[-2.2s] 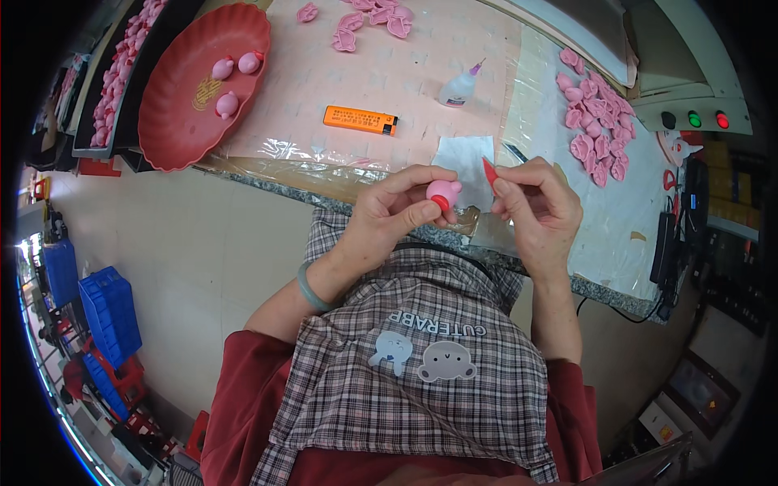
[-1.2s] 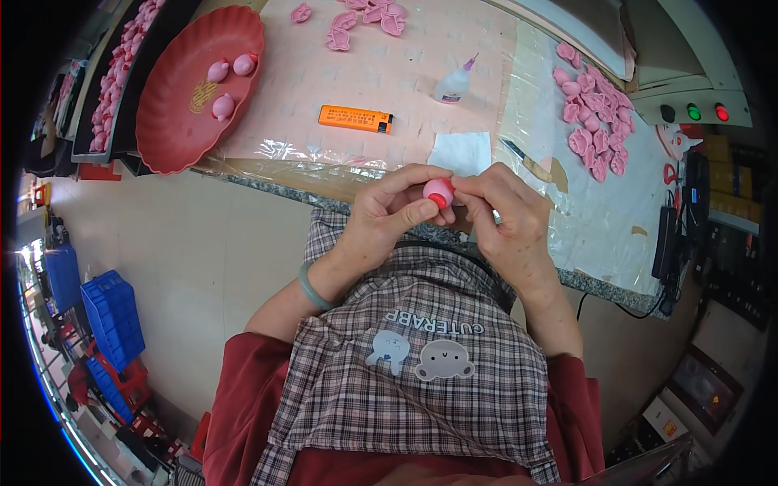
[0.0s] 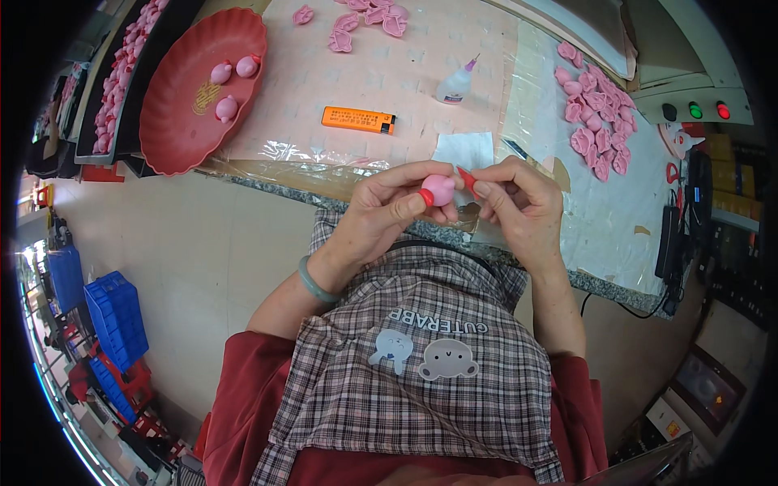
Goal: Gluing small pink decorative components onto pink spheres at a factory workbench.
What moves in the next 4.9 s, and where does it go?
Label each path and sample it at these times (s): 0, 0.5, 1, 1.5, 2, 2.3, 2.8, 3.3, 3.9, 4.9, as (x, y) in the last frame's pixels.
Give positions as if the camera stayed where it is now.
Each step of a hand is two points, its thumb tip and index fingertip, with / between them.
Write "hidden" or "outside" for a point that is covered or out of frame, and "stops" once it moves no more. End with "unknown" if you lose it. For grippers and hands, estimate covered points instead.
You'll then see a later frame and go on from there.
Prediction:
round pink toy figure with red feet: (438, 191) (437, 193) (442, 197) (441, 197) (443, 203) (441, 197) (450, 185) (448, 176) (451, 182) (455, 183)
small red triangular piece: (467, 180) (450, 187) (469, 183) (471, 185) (454, 193) (480, 176) hidden hidden (477, 185) hidden
small craft blade with taped handle: (520, 153) (520, 153) (520, 153) (520, 153) (520, 153) (520, 153) (520, 153) (520, 153) (523, 154) (477, 167)
left hand: (424, 197)/(449, 169) (422, 200)/(446, 169) (434, 209)/(453, 175) (437, 213)/(449, 175) (442, 222)/(445, 177) (440, 218)/(453, 178) (450, 203)/(462, 162) (449, 190)/(456, 151) (455, 194)/(461, 160) (453, 204)/(463, 164)
right hand: (479, 184)/(472, 178) (466, 187)/(461, 185) (480, 187)/(477, 181) (481, 188)/(478, 181) (471, 197)/(466, 188) (492, 185)/(489, 175) (493, 183)/(487, 169) (488, 185)/(486, 175) (533, 164)/(533, 150) (477, 186)/(484, 180)

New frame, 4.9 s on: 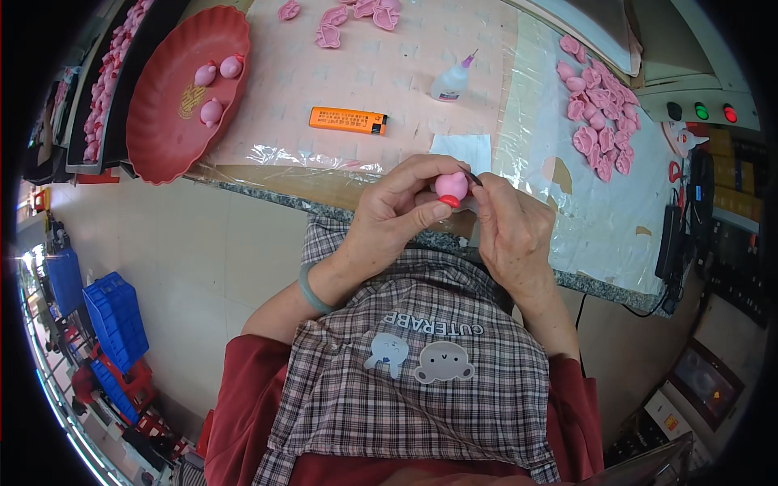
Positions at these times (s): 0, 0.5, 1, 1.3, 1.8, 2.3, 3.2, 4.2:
small craft blade with taped handle: (475, 180) (470, 180) (467, 179) (467, 180) (466, 179) (464, 179) (490, 175) (506, 207)
right hand: (475, 189)/(482, 183) (473, 189)/(475, 181) (472, 186)/(473, 177) (471, 188)/(471, 176) (469, 189)/(471, 176) (470, 190)/(468, 175) (482, 184)/(477, 172) (461, 216)/(474, 186)

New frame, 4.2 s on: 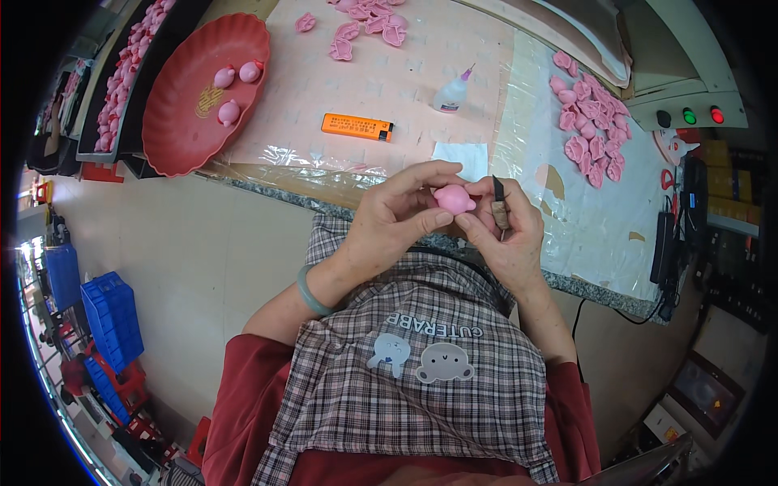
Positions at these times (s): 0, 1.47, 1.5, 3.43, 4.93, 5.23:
round pink toy figure with red feet: (453, 199) (445, 207) (445, 207) hidden (415, 172) (417, 171)
small craft blade with taped handle: (500, 202) (479, 217) (479, 217) (484, 214) (526, 171) (523, 173)
right hand: (460, 217)/(472, 188) (464, 213)/(467, 203) (464, 213)/(467, 204) (462, 208)/(462, 200) (507, 177)/(504, 160) (502, 179)/(500, 163)

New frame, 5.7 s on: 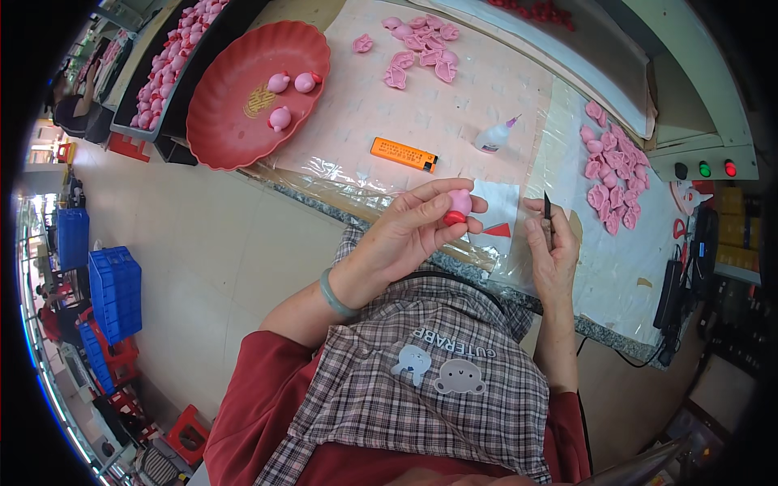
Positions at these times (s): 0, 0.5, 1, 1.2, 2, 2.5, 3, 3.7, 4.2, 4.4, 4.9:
round pink toy figure with red feet: (458, 205) (433, 181) (291, 101) stops
small craft blade with taped handle: (547, 215) (554, 213) (601, 205) (606, 198) hidden hidden (666, 205) (661, 185) stops
pink hollow half shell: (395, 78) (395, 78) (395, 78) (395, 78) (401, 62) (396, 83) (391, 111) (384, 135) (421, 163) (434, 171) (448, 172)
left hand: (441, 189)/(469, 181) (424, 180)/(440, 156) (289, 108)/(296, 83) (303, 102)/(309, 73) (394, 97)/(406, 79) (394, 100)/(403, 88) (394, 117)/(403, 98) (390, 151)/(398, 120) (413, 175)/(422, 137) (432, 189)/(438, 148) (442, 192)/(447, 153)
right hand: (528, 220)/(528, 205) (536, 218)/(536, 201) (587, 209)/(573, 193) (595, 204)/(582, 187) unknown

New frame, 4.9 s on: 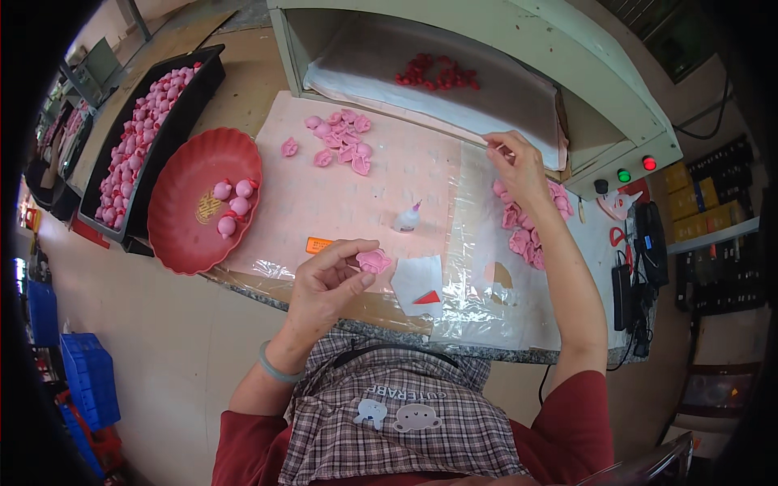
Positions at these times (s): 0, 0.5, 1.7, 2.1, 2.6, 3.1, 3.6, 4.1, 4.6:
pink hollow half shell: (373, 261) (360, 262) (400, 286) (400, 290) (395, 290) (389, 299) (391, 293) (389, 285) (395, 284)
red plastic toy feet piece: hidden hidden (484, 224) (438, 278) (413, 287) (406, 298) (406, 290) (400, 288) (398, 297)
left hand: (371, 278)/(371, 244) (360, 276)/(364, 244) (391, 295)/(404, 263) (392, 301)/(403, 267) (400, 301)/(402, 272) (396, 306)/(393, 292) (390, 295)/(390, 286) (388, 291)/(391, 274) (386, 303)/(382, 258)
right hand: (494, 152)/(490, 139) (455, 84)/(446, 70) (483, 226)/(477, 211) (436, 286)/(434, 269) (413, 298)/(413, 285) (408, 305)/(404, 295) (400, 300)/(400, 284) (399, 296)/(402, 281) (403, 306)/(404, 279)

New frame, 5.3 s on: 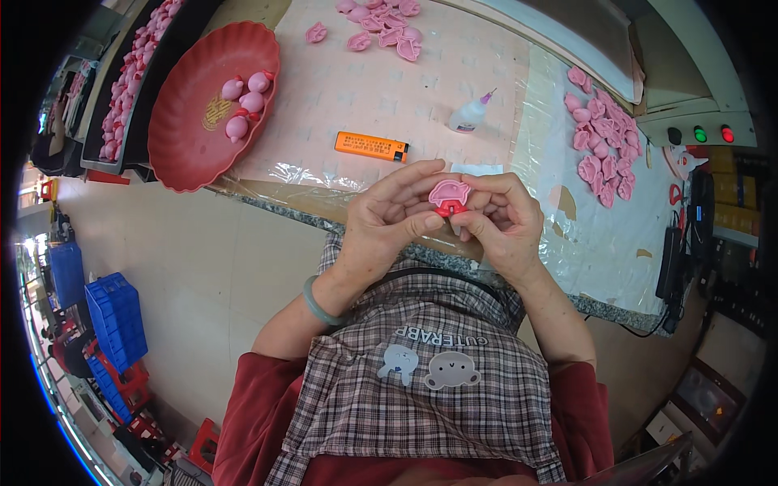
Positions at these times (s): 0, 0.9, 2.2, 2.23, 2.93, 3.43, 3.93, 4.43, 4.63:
pink hollow half shell: (449, 192) (435, 180) (461, 187) (461, 187) hidden hidden hidden (462, 187) (462, 187)
red plastic toy feet piece: (450, 209) (429, 197) (456, 206) (456, 206) hidden hidden hidden (456, 206) (457, 206)
glue bottle with purple nozzle: (468, 115) (500, 129) (526, 205) (526, 206) (520, 205) (517, 205) (513, 212) (521, 206) (519, 204)
left hand: (440, 218)/(437, 160) (416, 196)/(434, 156) (449, 211)/(461, 168) (449, 211)/(461, 168) unknown
right hand: (453, 217)/(462, 183) (501, 138)/(497, 107) (541, 207)/(554, 155) (536, 207)/(554, 156) (522, 206)/(545, 156) (519, 208)/(542, 157) (512, 221)/(535, 168) (531, 210)/(547, 162) (520, 209)/(544, 159)

